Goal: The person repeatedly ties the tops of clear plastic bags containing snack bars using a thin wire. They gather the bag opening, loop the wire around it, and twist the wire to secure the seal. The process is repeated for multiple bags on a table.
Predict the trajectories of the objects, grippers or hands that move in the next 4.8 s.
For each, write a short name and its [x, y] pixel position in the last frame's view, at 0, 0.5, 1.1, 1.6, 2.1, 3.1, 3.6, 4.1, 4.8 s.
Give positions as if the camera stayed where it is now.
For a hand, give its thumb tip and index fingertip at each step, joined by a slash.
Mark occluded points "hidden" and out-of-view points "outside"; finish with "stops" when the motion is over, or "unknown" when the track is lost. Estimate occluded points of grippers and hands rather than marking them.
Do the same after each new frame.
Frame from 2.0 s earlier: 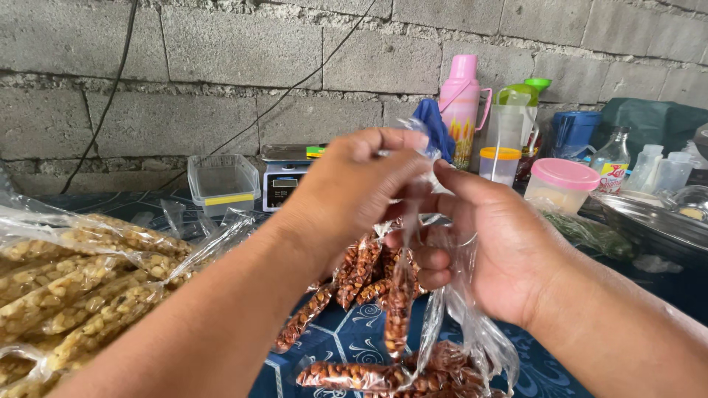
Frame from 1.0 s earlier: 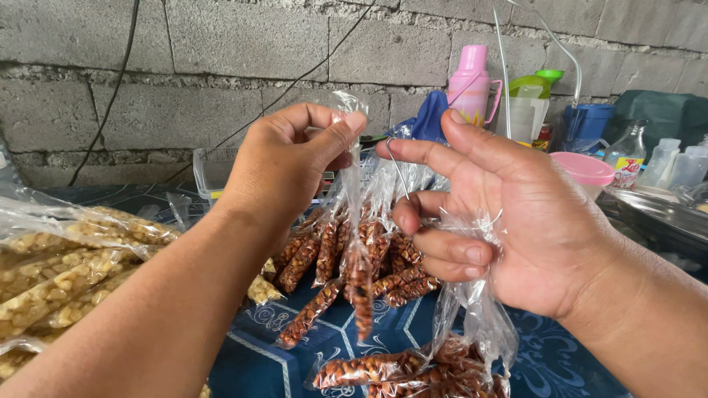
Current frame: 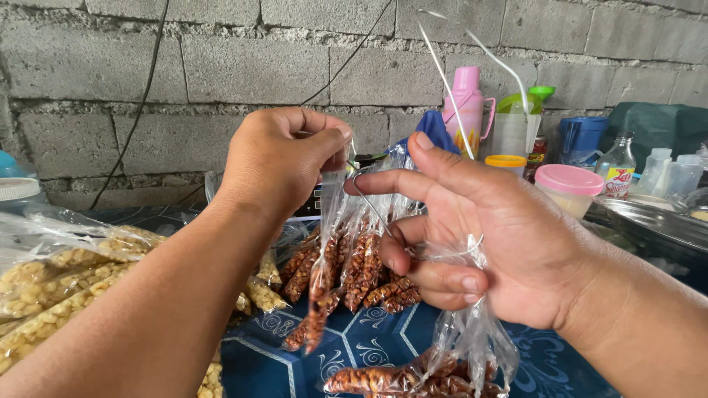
bent metal wire hanger: [466, 142] [458, 148] [479, 135] [491, 125] [493, 123] [446, 128] [460, 113] [454, 123] [447, 129]
bunch of bagged red peanuts: [448, 365] [468, 357] [468, 348] [478, 349] [486, 351] [487, 338] [453, 334] [449, 325] [462, 308]
slim bag of red peanuts: [323, 282] [344, 296] [354, 295] [358, 294] [350, 310] [349, 318] [360, 290] [355, 304] [347, 275]
left hand: [346, 134]/[345, 139] [354, 139]/[359, 145] [364, 150]/[361, 158] [361, 139]/[359, 146] [375, 143]/[361, 153] [367, 169]/[362, 173] [356, 146]/[360, 154] [357, 152]/[368, 154] [368, 163]/[374, 165]
right hand: [427, 135]/[359, 193] [418, 143]/[348, 209] [443, 124]/[370, 188] [459, 108]/[369, 181] [469, 104]/[368, 186] [425, 123]/[389, 200] [438, 106]/[369, 179] [431, 117]/[372, 183] [425, 125]/[380, 192]

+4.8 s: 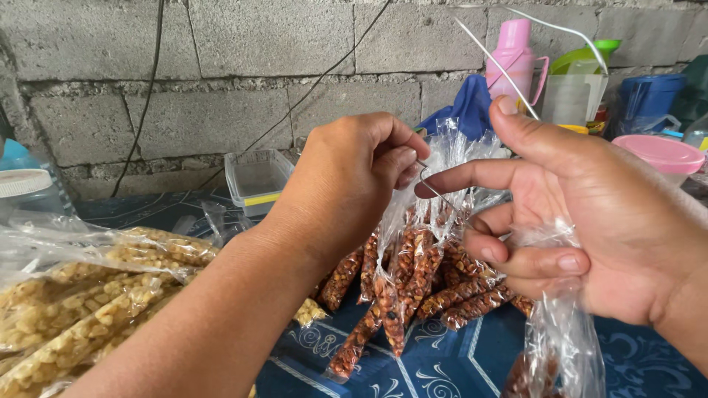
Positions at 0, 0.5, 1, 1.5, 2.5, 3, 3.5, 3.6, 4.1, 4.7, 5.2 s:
bent metal wire hanger: [529, 108] [560, 101] [551, 98] [551, 114] [534, 138] [478, 177] [565, 216] [553, 212] [542, 217] [549, 218] [561, 211]
bunch of bagged red peanuts: [553, 354] [531, 369] [530, 362] [508, 360] [490, 373] [419, 356] [425, 360] [423, 362] [427, 367] [432, 365] [432, 355]
slim bag of red peanuts: [387, 293] [402, 297] [400, 299] [452, 377] [431, 365] hidden hidden hidden hidden hidden hidden
left hand: [413, 154]/[418, 156] [416, 153]/[413, 99] [418, 162]/[430, 99] [480, 201]/[479, 141] [432, 149]/[458, 165] [408, 151]/[443, 159] [429, 165]/[461, 179] [428, 173]/[458, 190] [422, 175]/[450, 198] [433, 155]/[454, 186] [441, 133]/[464, 161]
right hand: [500, 104]/[429, 192] [528, 87]/[436, 160] [528, 92]/[453, 176] [520, 107]/[464, 147] [476, 141]/[437, 175] [489, 156]/[469, 136] [449, 174]/[445, 158] [462, 158]/[454, 148] [447, 175]/[447, 176] [451, 155]/[447, 163] [457, 148]/[459, 150]

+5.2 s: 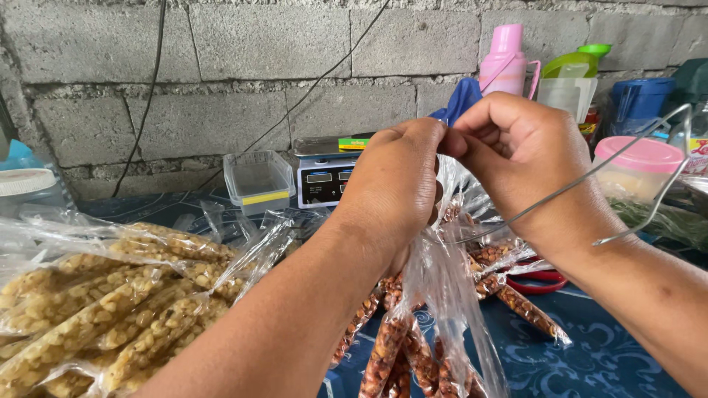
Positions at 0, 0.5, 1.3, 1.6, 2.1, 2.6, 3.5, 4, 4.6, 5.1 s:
bent metal wire hanger: [548, 199] [553, 192] [556, 192] [541, 182] [537, 200] [542, 212] [541, 244] [513, 317] [524, 286] [516, 347]
bunch of bagged red peanuts: [426, 337] [437, 330] [414, 344] [419, 346] [402, 341] [396, 352] [386, 366] [376, 356] [379, 365] [383, 365]
left hand: [434, 126]/[456, 153] [455, 107]/[463, 136] [428, 124]/[447, 143] [440, 114]/[448, 127] [432, 124]/[443, 165] [423, 144]/[425, 176] [422, 162]/[425, 179] [433, 200]/[433, 209] [432, 170]/[429, 196] [455, 161]/[447, 202]
right hand: [449, 141]/[451, 143] [463, 89]/[476, 95] [445, 135]/[451, 120] [454, 115]/[463, 122] [454, 142]/[444, 159] [466, 136]/[452, 149] [444, 164]/[439, 170] [451, 198]/[447, 198] [452, 165]/[457, 194] [489, 143]/[506, 179]

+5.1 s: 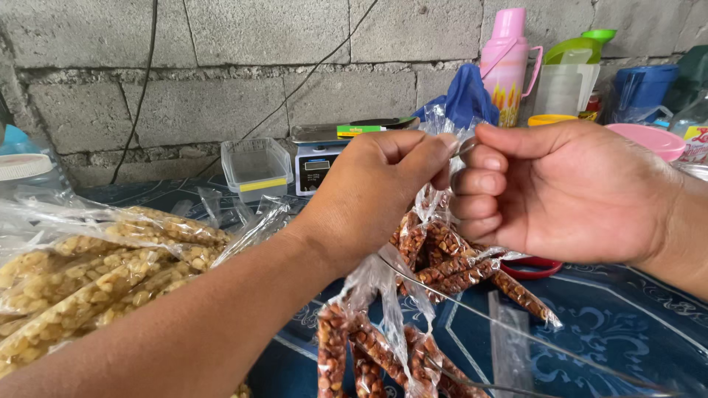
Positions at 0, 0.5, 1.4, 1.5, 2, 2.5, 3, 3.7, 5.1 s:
bent metal wire hanger: [509, 327] [540, 289] [486, 347] [472, 334] [485, 344] [514, 284] [569, 213] [431, 122] [534, 154]
bunch of bagged red peanuts: [378, 345] [391, 342] [397, 355] [394, 356] [404, 374] [424, 397] outside [403, 269] [485, 342]
left hand: [452, 144]/[445, 185] [453, 108]/[458, 170] [422, 195]/[391, 224] [392, 190]/[368, 226] [383, 207]/[357, 240] [393, 251]/[402, 299] [462, 269]/[492, 316] [358, 45]/[395, 28] [387, 211]/[378, 215]
right hand: [486, 125]/[503, 161] [486, 114]/[487, 150] [477, 152]/[457, 185] [516, 172]/[496, 190] [564, 323]/[505, 342] [599, 172]/[593, 224] [539, 10]/[581, 45] [449, 94]/[438, 107] [471, 196]/[446, 205]

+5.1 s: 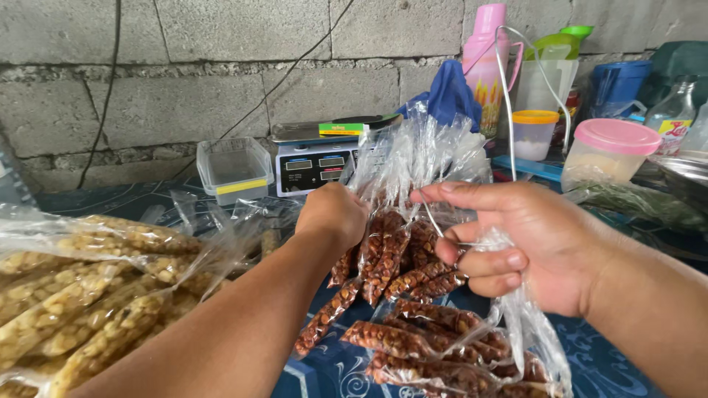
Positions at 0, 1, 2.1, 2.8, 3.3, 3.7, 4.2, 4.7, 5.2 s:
bent metal wire hanger: [512, 149] [509, 139] [496, 145] [545, 145] [529, 134] [526, 132] [530, 132] [528, 122] [503, 119]
bunch of bagged red peanuts: [465, 343] [463, 339] [465, 349] [463, 338] [443, 332] [444, 344] [439, 350] [447, 330] [419, 298]
slim bag of red peanuts: [330, 313] [330, 296] [336, 303] [352, 314] hidden hidden hidden hidden hidden
slim bag of red peanuts: hidden hidden hidden [345, 250] [345, 248] [358, 258] [343, 267] [370, 331] hidden
left hand: [367, 209]/[359, 213] [377, 152]/[385, 154] [401, 173]/[409, 162] [361, 160]/[359, 162] [374, 139]/[376, 140] [386, 135]/[393, 127] [391, 153]/[394, 148] [443, 190]/[409, 189] [471, 284]/[454, 286]
right hand: [449, 193]/[425, 203] [443, 187]/[413, 191] [444, 162]/[431, 171] [464, 161]/[440, 183] [453, 152]/[405, 186] [454, 143]/[399, 196] [461, 141]/[402, 198] [449, 132]/[428, 156] [531, 44]/[462, 80]

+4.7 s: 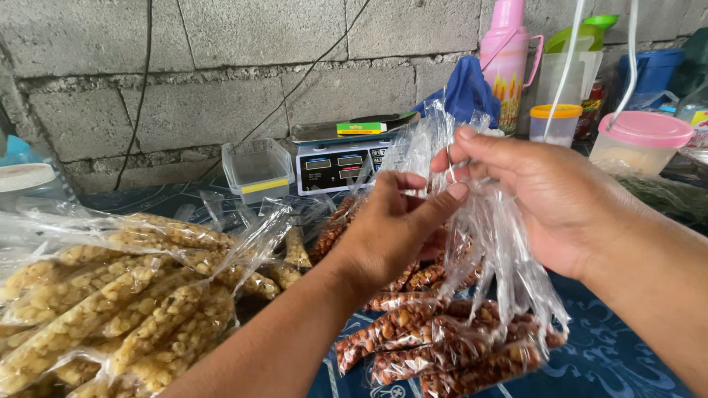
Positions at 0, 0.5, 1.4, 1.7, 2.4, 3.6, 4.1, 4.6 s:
bent metal wire hanger: [551, 116] [524, 114] [559, 154] [562, 152] [546, 141] [554, 145] [558, 148] [564, 144]
bunch of bagged red peanuts: [470, 326] [441, 294] [407, 348] [412, 353] [415, 355] [425, 358] [427, 359] [421, 352]
slim bag of red peanuts: hidden hidden [405, 249] [403, 255] [345, 262] [349, 277] stops
left hand: [464, 186]/[428, 187] [495, 279]/[476, 283] [448, 162]/[439, 165] [450, 167]/[446, 166] [393, 155]/[393, 148] [411, 168]/[411, 163] [406, 157]/[413, 153] [416, 156]/[422, 155]
right hand: [469, 128]/[448, 153] [552, 38]/[481, 76] [491, 168]/[458, 196] [494, 165]/[454, 199] [484, 148]/[432, 195] [512, 156]/[441, 202] [517, 149]/[436, 180] [523, 147]/[446, 182]

